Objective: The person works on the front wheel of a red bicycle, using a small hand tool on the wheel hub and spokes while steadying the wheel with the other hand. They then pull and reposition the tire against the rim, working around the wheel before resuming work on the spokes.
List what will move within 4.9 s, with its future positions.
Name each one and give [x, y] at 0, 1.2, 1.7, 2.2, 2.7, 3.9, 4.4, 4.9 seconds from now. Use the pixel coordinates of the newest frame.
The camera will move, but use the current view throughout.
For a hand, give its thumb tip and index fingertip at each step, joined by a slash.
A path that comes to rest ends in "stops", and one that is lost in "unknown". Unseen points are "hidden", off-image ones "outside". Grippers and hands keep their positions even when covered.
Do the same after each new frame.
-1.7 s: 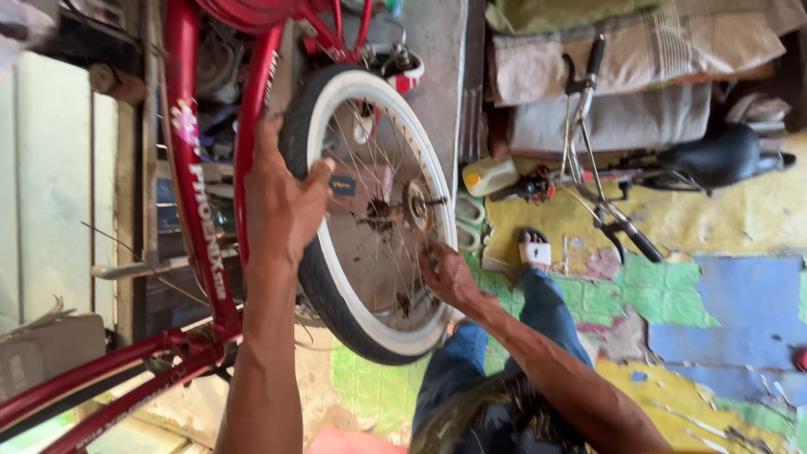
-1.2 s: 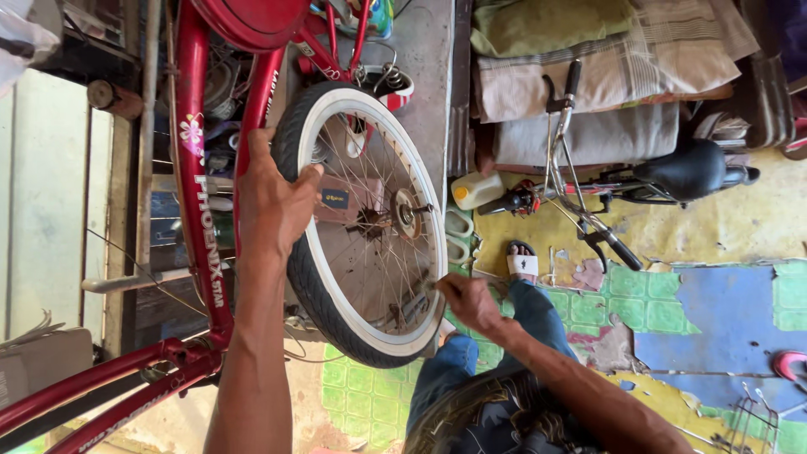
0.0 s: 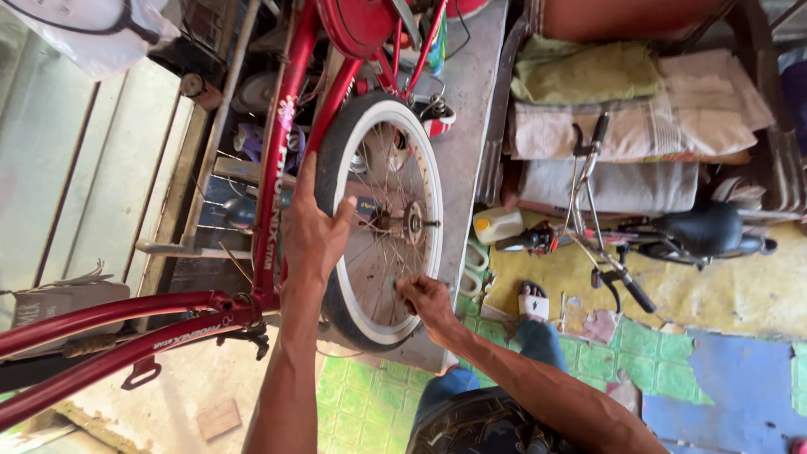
small thin hand tool: [409, 296] [394, 307] [400, 299] [400, 290] [400, 286] [398, 283] [405, 321] [400, 324]
right hand: [397, 282]/[395, 289] [381, 301]/[390, 311] [381, 296]/[393, 309] [382, 293]/[406, 310] [384, 294]/[405, 307] [383, 291]/[406, 309] [382, 298]/[400, 316] [379, 297]/[391, 310]

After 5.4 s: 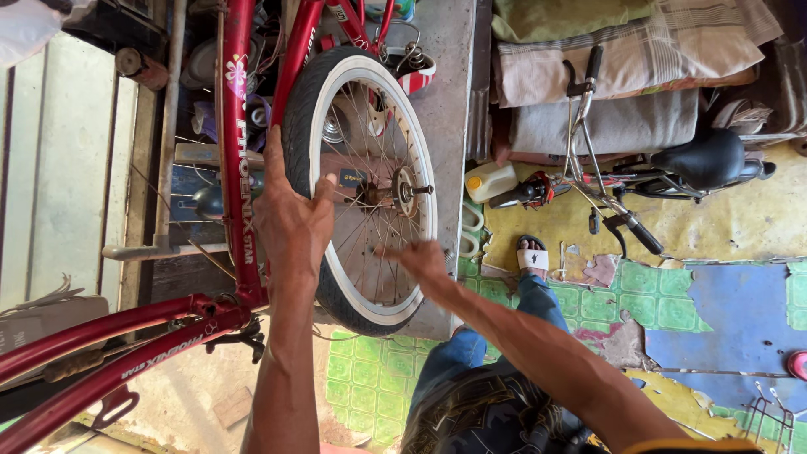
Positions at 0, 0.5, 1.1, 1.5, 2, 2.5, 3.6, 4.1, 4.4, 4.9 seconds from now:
small thin hand tool: [398, 256] [396, 254] [421, 265] [418, 287] [407, 266] [405, 273] [407, 255] [409, 268] [406, 257] [406, 258]
right hand: [380, 268]/[408, 281] [378, 260]/[405, 275] [410, 258]/[423, 278] [402, 286]/[407, 296] [386, 272]/[411, 284] [390, 277]/[421, 288] [386, 257]/[405, 262] [390, 272]/[409, 269] [389, 270]/[406, 275] [387, 266]/[407, 276]

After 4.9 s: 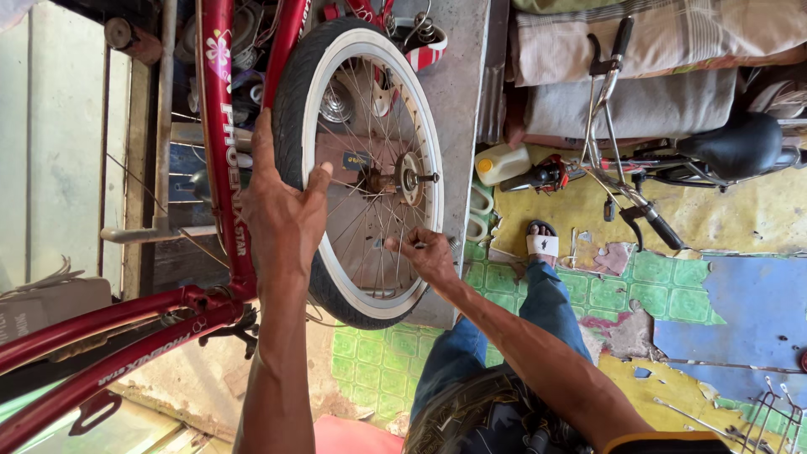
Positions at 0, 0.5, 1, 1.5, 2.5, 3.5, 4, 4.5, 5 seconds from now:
small thin hand tool: [410, 245] [410, 250] [413, 264] [418, 275] [417, 247] [408, 233] [407, 235] [419, 241] [482, 212]
left hand: [327, 171]/[258, 110] [329, 167]/[257, 104] [328, 170]/[258, 111] [327, 171]/[258, 115] [329, 167]/[259, 106] [334, 161]/[263, 102] [345, 158]/[276, 99] stops
right hand: [391, 252]/[410, 263] [390, 255]/[409, 260] [391, 266]/[404, 271] [389, 267]/[404, 250] [404, 230]/[403, 233] [399, 223]/[403, 223] [399, 242]/[402, 237] [407, 246]/[410, 243] [486, 161]/[473, 192]

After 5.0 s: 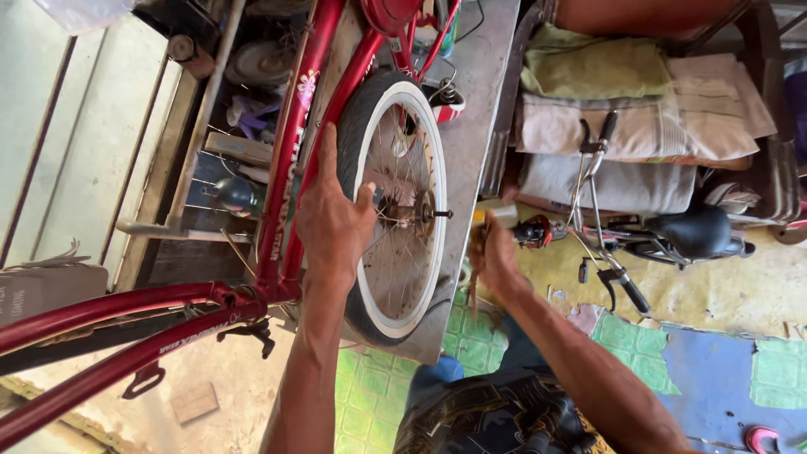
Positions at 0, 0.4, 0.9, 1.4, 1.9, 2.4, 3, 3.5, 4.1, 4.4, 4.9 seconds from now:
small thin hand tool: [478, 256] [401, 172] [398, 196] [455, 294] [415, 301] [419, 299] [421, 289] [422, 291] [447, 282] [435, 287] [415, 277]
left hand: [371, 192]/[324, 129] [394, 186]/[379, 178] [388, 169]/[373, 173] [400, 168]/[385, 168] [390, 185]/[386, 172] [373, 189]/[373, 180] [389, 190]/[393, 181] [392, 194]/[397, 184] [386, 193]/[393, 184] [378, 192]/[383, 182] [370, 193]/[376, 184]
right hand: [486, 210]/[471, 236] [397, 161]/[394, 167] [386, 185]/[390, 182] [436, 274]/[435, 263] [411, 299]/[406, 284] [415, 299]/[408, 282] [422, 285]/[413, 271] [422, 292]/[409, 274] [441, 280]/[437, 270] [425, 281]/[426, 287] [402, 282]/[397, 280]

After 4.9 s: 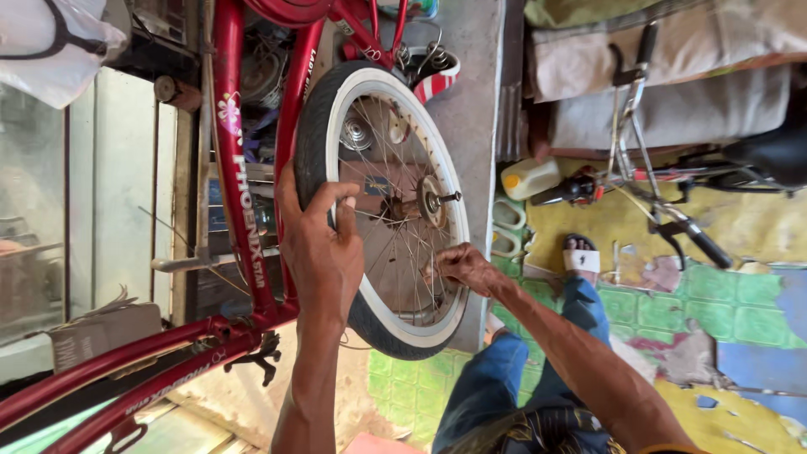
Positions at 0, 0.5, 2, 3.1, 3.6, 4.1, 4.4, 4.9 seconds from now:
small thin hand tool: [443, 264] [439, 263] [457, 276] [440, 298] [439, 255] [433, 310] [455, 298] [457, 328]
left hand: [349, 199]/[352, 188] [344, 207]/[347, 196] [373, 184]/[376, 169] [358, 185]/[362, 176] [350, 190]/[308, 132] [345, 192]/[292, 141] [348, 188]/[292, 136] [357, 183]/[304, 128]
right hand: [430, 270]/[425, 269] [435, 261]/[428, 261] [459, 284]/[426, 273] [442, 285]/[429, 286] [442, 274]/[414, 268] [440, 294]/[412, 287] [433, 268]/[415, 267] [426, 280]/[409, 289]

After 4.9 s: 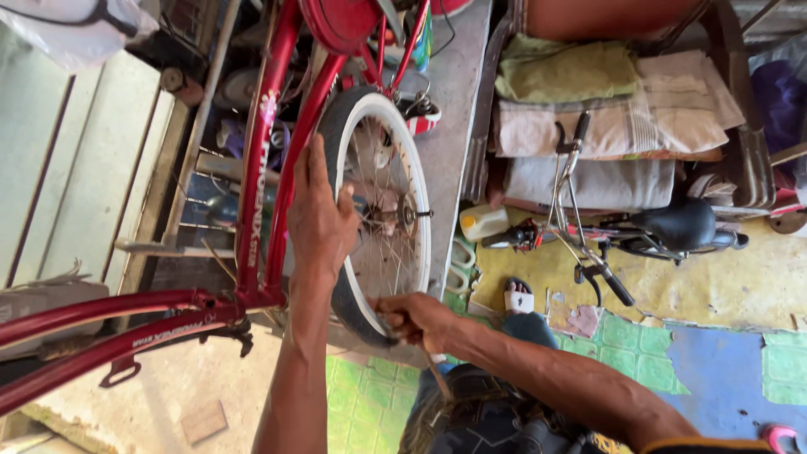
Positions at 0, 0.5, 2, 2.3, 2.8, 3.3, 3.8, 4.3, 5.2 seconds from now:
small thin hand tool: [414, 340] [409, 327] [401, 288] [401, 294] [402, 286] [388, 294] [377, 302] [376, 294] [372, 303]
left hand: [348, 190]/[312, 134] [339, 199]/[304, 142] [366, 194]/[332, 134] [351, 188]/[317, 126] [351, 184]/[319, 124] [353, 176]/[322, 115] [342, 177]/[307, 117] stops
right hand: [390, 293]/[373, 300] [392, 286]/[381, 275] [401, 285]/[383, 271] [397, 295]/[370, 267] [403, 284]/[387, 270] [386, 293]/[371, 270] [383, 302]/[358, 274] [381, 296]/[357, 266] [377, 306]/[356, 270]

